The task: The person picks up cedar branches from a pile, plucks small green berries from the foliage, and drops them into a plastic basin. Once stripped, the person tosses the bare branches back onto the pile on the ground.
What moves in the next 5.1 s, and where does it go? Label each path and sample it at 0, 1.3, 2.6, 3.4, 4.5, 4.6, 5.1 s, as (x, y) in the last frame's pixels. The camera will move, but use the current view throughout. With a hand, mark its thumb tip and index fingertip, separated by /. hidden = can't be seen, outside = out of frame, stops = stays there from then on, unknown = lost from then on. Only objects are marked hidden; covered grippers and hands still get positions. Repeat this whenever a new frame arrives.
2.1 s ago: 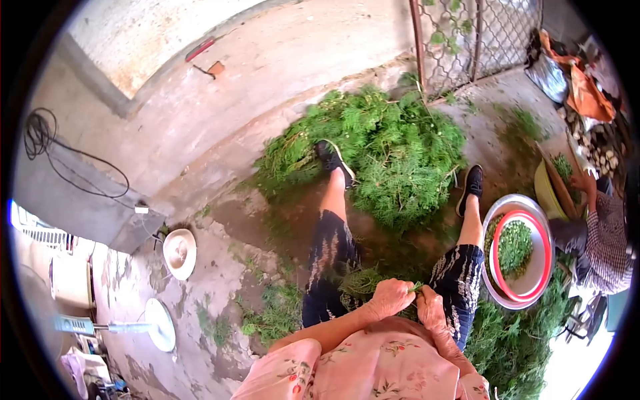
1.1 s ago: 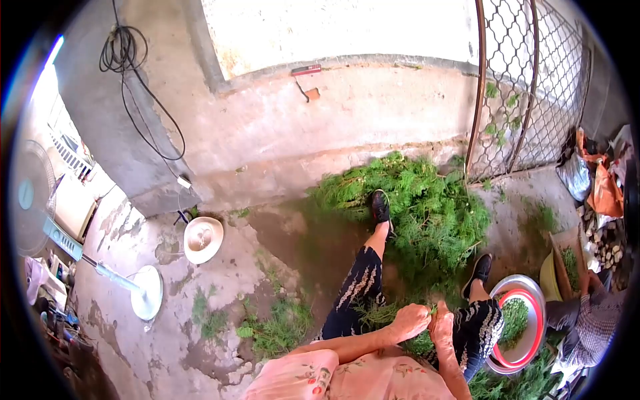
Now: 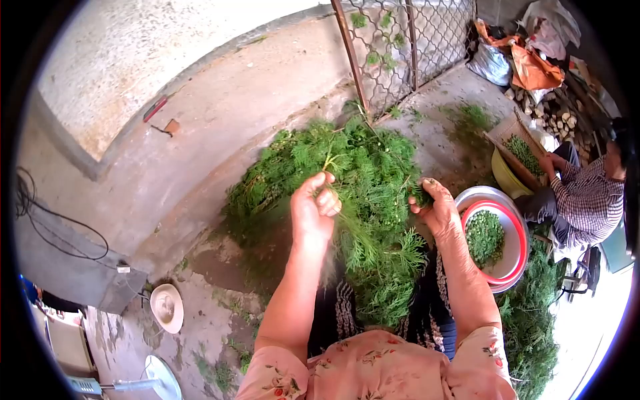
green cedar branch: (355, 230) (338, 210) (342, 242) (396, 229) (411, 240) (413, 239) (434, 247)
handful of green cedar berries: (423, 196) hidden (488, 221) hidden hidden hidden hidden
left hand: (319, 174)/(328, 179) (366, 213)/(354, 206) (313, 226)/(322, 225) (368, 217)/(375, 212) (406, 241)/(405, 235) (404, 240)/(404, 233) (402, 258)/(421, 241)
right hand: (425, 181)/(421, 182) (367, 194)/(366, 200) (486, 214)/(490, 208) (481, 237)/(477, 233) (464, 244)/(461, 239) (454, 249)/(452, 244) (443, 252)/(442, 242)

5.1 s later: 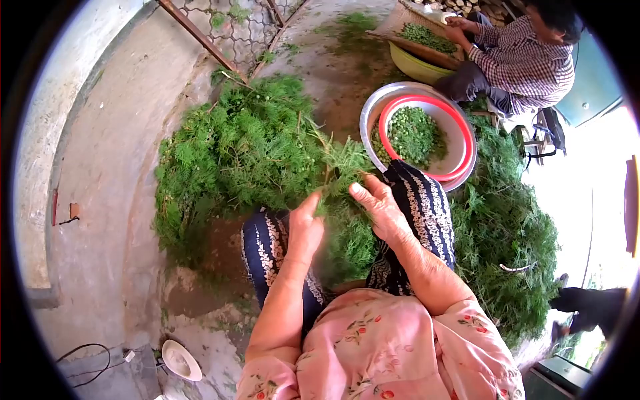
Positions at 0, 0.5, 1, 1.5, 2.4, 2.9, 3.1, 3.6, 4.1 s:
green cedar branch: (342, 185) (359, 182) (491, 181) hidden hidden hidden hidden hidden hidden
left hand: (314, 213)/(324, 185) (305, 209)/(315, 181) (311, 204)/(307, 193) (321, 208)/(318, 198) (250, 165)/(252, 158) (254, 126)/(266, 131) (261, 126)/(270, 128) (251, 127)/(258, 129) (243, 125)/(251, 126)
right hand: (351, 188)/(349, 174) (365, 182)/(365, 177) (481, 179)/(482, 172) (461, 249)/(462, 249) (392, 158)/(390, 151) (277, 124)/(273, 131) (271, 128)/(265, 134) (259, 131)/(256, 135) (256, 131)/(253, 134)

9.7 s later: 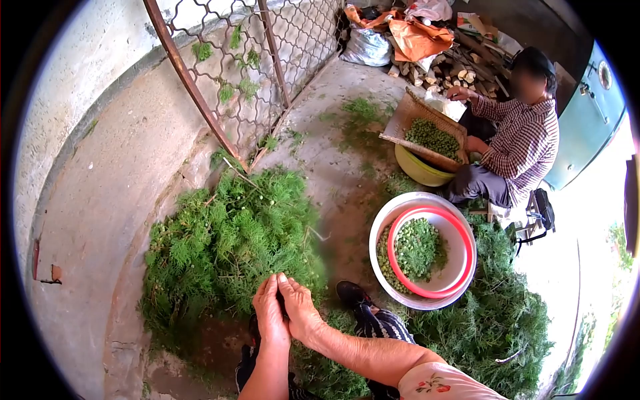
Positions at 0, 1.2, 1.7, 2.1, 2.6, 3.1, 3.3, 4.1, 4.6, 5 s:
green cedar branch: hidden hidden hidden hidden (274, 272) (276, 274) (272, 262) (277, 262) (279, 257) (279, 255)
left hand: (271, 275)/(281, 277) (220, 277)/(228, 276) (278, 302)/(275, 301) (277, 305)/(265, 293) (265, 292)/(267, 285) (274, 295)/(274, 286) (274, 279)/(272, 276) (281, 289)/(280, 284) (290, 285)/(287, 290) (293, 286)/(293, 283)
right hand: (281, 275)/(272, 278) (321, 243)/(313, 247) (323, 244)/(315, 248) (329, 245)/(321, 248) (330, 252)/(321, 254) (321, 259)/(312, 263) (326, 255)/(317, 258) (300, 273)/(294, 267) (299, 270)/(296, 262) (290, 272)/(291, 276)

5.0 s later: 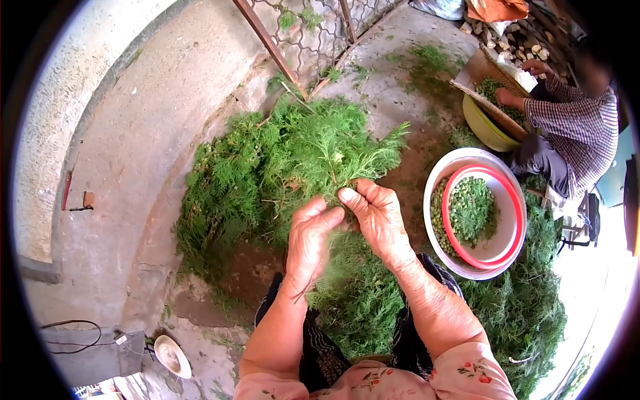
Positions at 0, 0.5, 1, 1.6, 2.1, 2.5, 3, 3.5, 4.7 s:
green cedar branch: (332, 172) (306, 172) (308, 170) (322, 174) (319, 178) (312, 176) (287, 174) (324, 169) (320, 187)
handful of green cedar berries: hidden hidden hidden (341, 224) (343, 230) (342, 229) (345, 240) (356, 207) (360, 190)
left hand: (342, 208)/(342, 205) (312, 197)/(314, 196) (309, 194)/(313, 195) (307, 182)/(321, 191) (305, 189)/(317, 202) (303, 188)/(312, 197) (294, 183)/(298, 186) (331, 191)/(339, 190) (328, 196)/(330, 204)
right hand: (342, 191)/(342, 197) (373, 159)/(364, 164) (320, 193)/(332, 193) (325, 192)/(322, 211) (335, 194)/(325, 207) (327, 195)/(322, 213) (323, 217)/(327, 233) (350, 184)/(342, 181) (363, 172)/(354, 173)

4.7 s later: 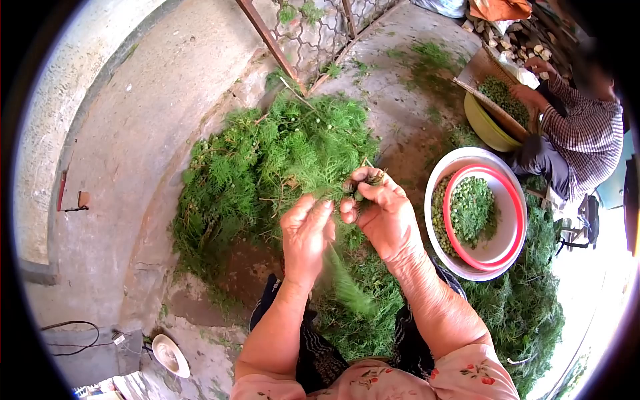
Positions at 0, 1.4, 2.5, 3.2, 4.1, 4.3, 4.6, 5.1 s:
green cedar branch: (322, 190) (330, 231) (325, 202) (327, 196) (306, 214) (310, 214) (318, 217) (329, 222)
handful of green cedar berries: (364, 194) (372, 207) hidden (368, 196) hidden hidden hidden hidden
left hand: (331, 199)/(332, 207) (331, 205)/(340, 213) (311, 193)/(312, 194) (335, 199)/(338, 208) (303, 193)/(314, 218) (304, 194)/(315, 219) (312, 192)/(329, 216) (309, 190)/(327, 214)
right hand: (368, 175)/(358, 176) (381, 172)/(369, 204) (336, 209)/(337, 195) (373, 175)/(360, 179) (360, 196)/(352, 201) (365, 192)/(355, 200) (375, 190)/(367, 197) (377, 191)/(369, 198)

